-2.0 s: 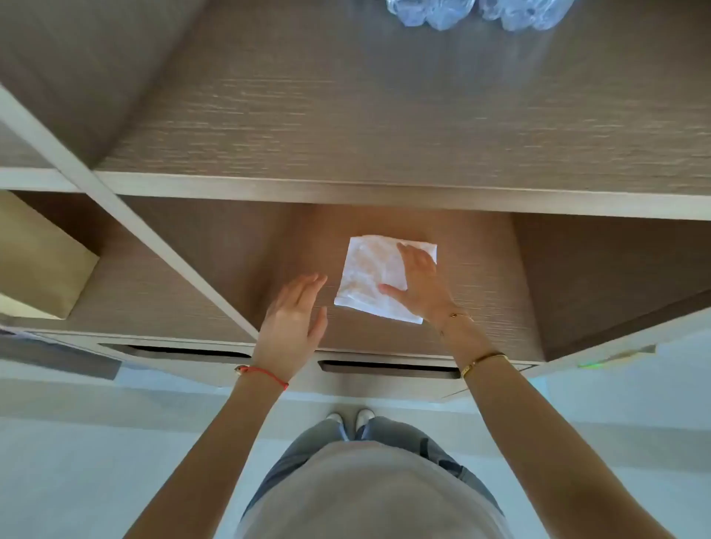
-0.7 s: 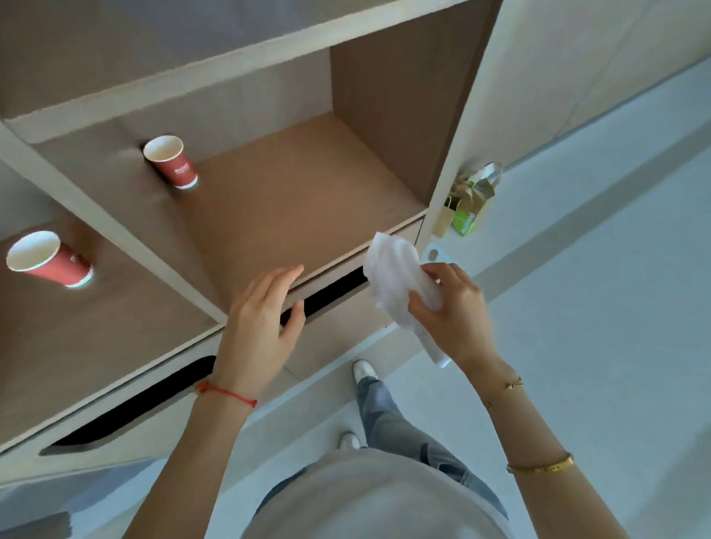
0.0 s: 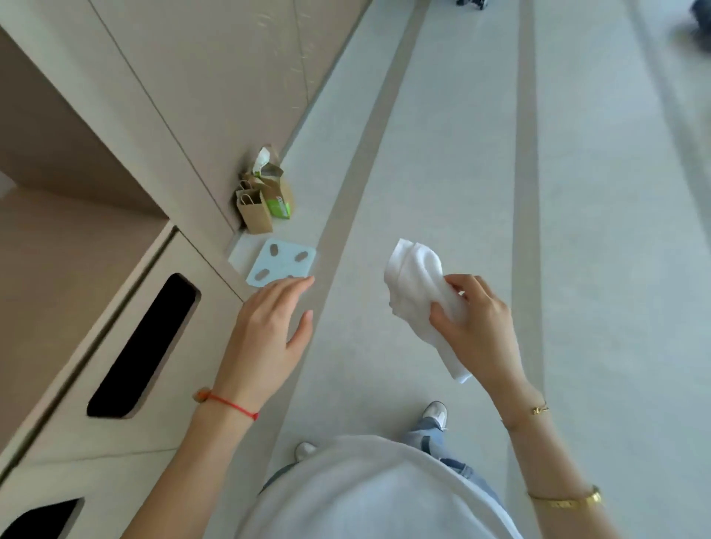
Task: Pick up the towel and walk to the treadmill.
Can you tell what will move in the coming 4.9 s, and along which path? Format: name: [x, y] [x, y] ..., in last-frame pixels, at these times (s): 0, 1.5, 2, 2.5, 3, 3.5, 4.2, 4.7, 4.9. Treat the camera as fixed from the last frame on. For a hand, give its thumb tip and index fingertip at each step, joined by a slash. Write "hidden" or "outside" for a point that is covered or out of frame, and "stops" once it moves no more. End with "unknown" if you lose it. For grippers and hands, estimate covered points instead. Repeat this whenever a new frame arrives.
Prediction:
white towel: [422, 298] outside outside outside outside outside outside outside outside
left hand: [305, 312]/[308, 280] outside outside outside outside outside outside outside outside
right hand: [436, 307]/[444, 286] outside outside outside outside outside outside outside outside

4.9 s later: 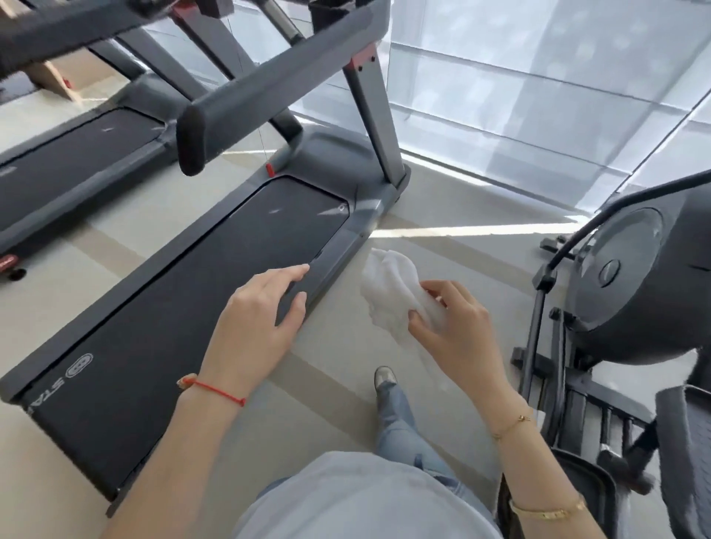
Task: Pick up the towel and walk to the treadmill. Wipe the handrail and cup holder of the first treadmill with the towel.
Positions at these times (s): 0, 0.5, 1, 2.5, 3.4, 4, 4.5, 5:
white towel: [400, 300] [344, 141] [247, 59] [221, 100] [216, 104] [249, 86] [283, 68] [286, 65]
left hand: [299, 298]/[305, 271] [283, 153]/[276, 134] [204, 99]/[186, 81] [182, 121]/[176, 114] [187, 118]/[178, 111] [186, 114]/[178, 110] [239, 73]/[236, 79] [252, 64]/[253, 72]
right hand: [414, 314]/[421, 290] [357, 144]/[355, 127] [261, 61]/[256, 41] [201, 91]/[194, 94] [206, 83]/[208, 95] [242, 61]/[243, 74] [278, 45]/[271, 51] [284, 56]/[271, 55]

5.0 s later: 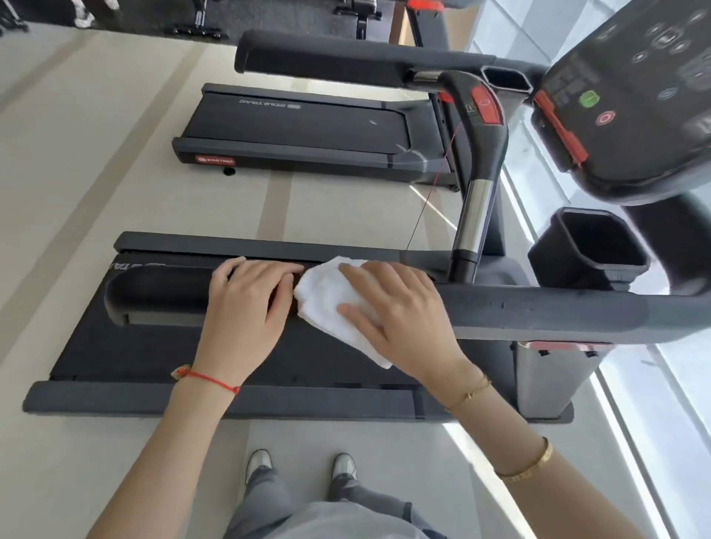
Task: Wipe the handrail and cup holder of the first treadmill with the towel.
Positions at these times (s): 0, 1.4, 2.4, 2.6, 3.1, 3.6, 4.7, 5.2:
white towel: [348, 304] [186, 291] [292, 297] [372, 303] [541, 308] [566, 311] [530, 315] [433, 307]
left hand: [283, 276]/[298, 274] [102, 294]/[118, 266] [230, 282]/[239, 277] [308, 284]/[314, 280] [452, 292]/[452, 284] [468, 289]/[463, 285] [466, 289]/[463, 284] [366, 281]/[369, 275]
right hand: [348, 297]/[353, 272] [188, 256]/[198, 270] [306, 275]/[312, 266] [386, 285]/[388, 271] [562, 281]/[548, 299] [575, 286]/[562, 290] [526, 311]/[528, 278] [410, 283]/[422, 279]

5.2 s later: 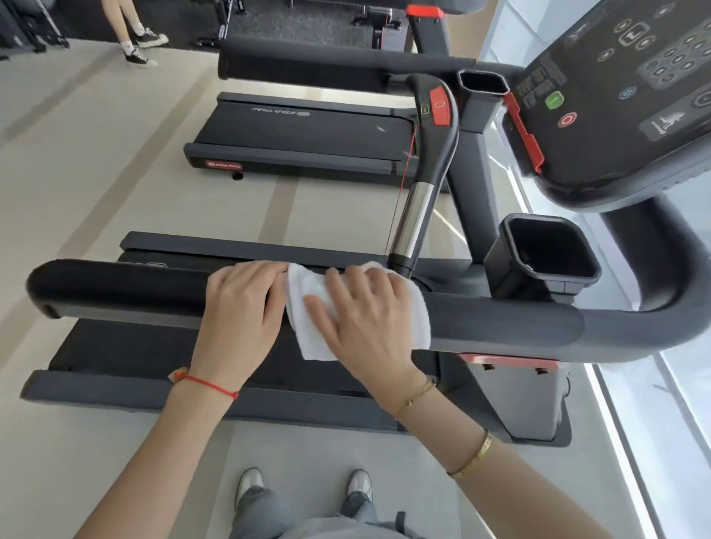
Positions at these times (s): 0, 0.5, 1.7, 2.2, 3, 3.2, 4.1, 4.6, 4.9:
white towel: [350, 311] [210, 297] [139, 291] [139, 292] [247, 303] [319, 310] [503, 330] [503, 329] [463, 325]
left hand: [276, 281]/[287, 276] [125, 268]/[142, 263] [54, 268]/[76, 251] [58, 267]/[76, 249] [145, 274]/[163, 264] [225, 281]/[239, 273] [414, 297]/[416, 294] [403, 301]/[400, 290] [370, 301]/[374, 287]
right hand: [322, 285]/[344, 282] [183, 257]/[214, 287] [123, 262]/[147, 254] [133, 261]/[151, 257] [250, 271]/[256, 264] [324, 278]/[327, 270] [502, 306]/[498, 290] [502, 297]/[500, 300] [467, 284]/[465, 314]

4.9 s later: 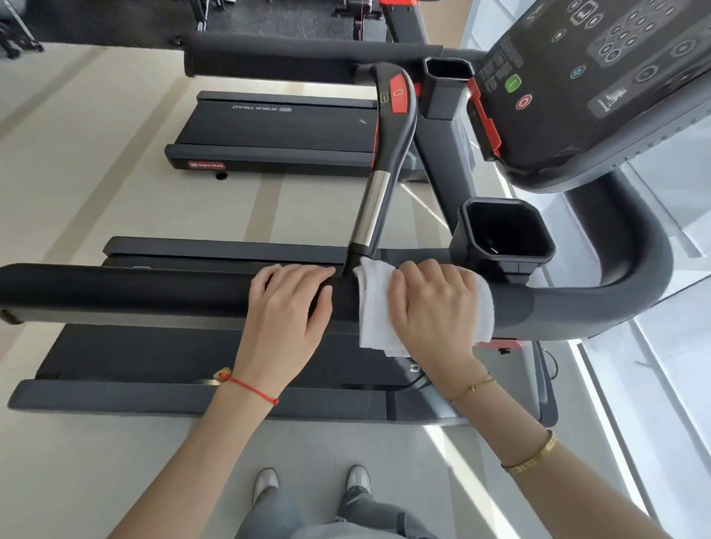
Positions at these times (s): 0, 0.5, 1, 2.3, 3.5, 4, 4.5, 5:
white towel: [416, 307] [242, 297] [184, 296] [106, 290] [85, 288] [94, 289] [144, 290] [299, 300]
left hand: [323, 288]/[328, 275] [160, 277]/[174, 269] [30, 274]/[55, 260] outside/[20, 254] outside/[4, 251] outside/[6, 253] [45, 275]/[72, 260] [212, 278]/[228, 269]
right hand: [417, 266]/[418, 296] [240, 260]/[246, 287] [179, 251]/[196, 281] [92, 264]/[121, 259] [89, 240]/[95, 277] [88, 245]/[106, 275] [136, 260]/[160, 260] [299, 273]/[306, 266]

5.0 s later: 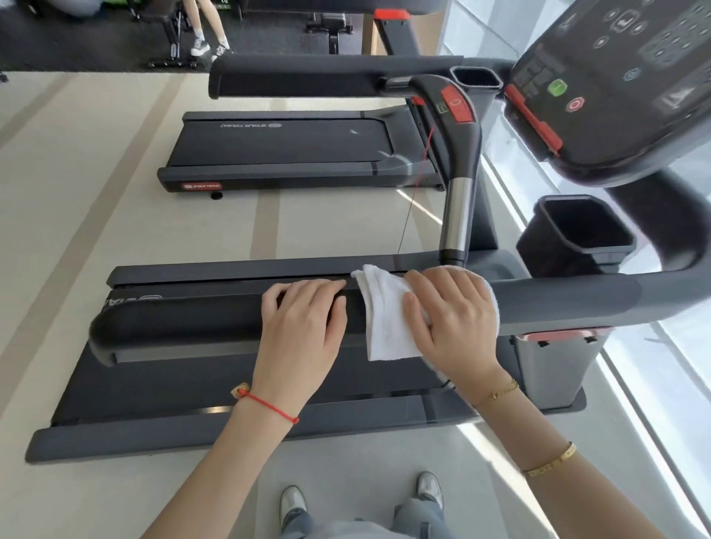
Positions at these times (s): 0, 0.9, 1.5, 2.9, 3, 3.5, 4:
white towel: [416, 312] [577, 302] [634, 250] [550, 220] [542, 220] [545, 219] [561, 218]
left hand: [336, 299]/[340, 288] [515, 286]/[503, 286] [541, 249]/[541, 242] [556, 220]/[535, 215] [554, 222]/[533, 224] [552, 222]/[537, 229] [551, 220]/[530, 210]
right hand: [417, 285]/[415, 278] [574, 281]/[562, 269] [663, 225]/[638, 220] [553, 208]/[536, 191] [542, 207]/[527, 194] [544, 204]/[524, 189] [573, 212]/[555, 179]

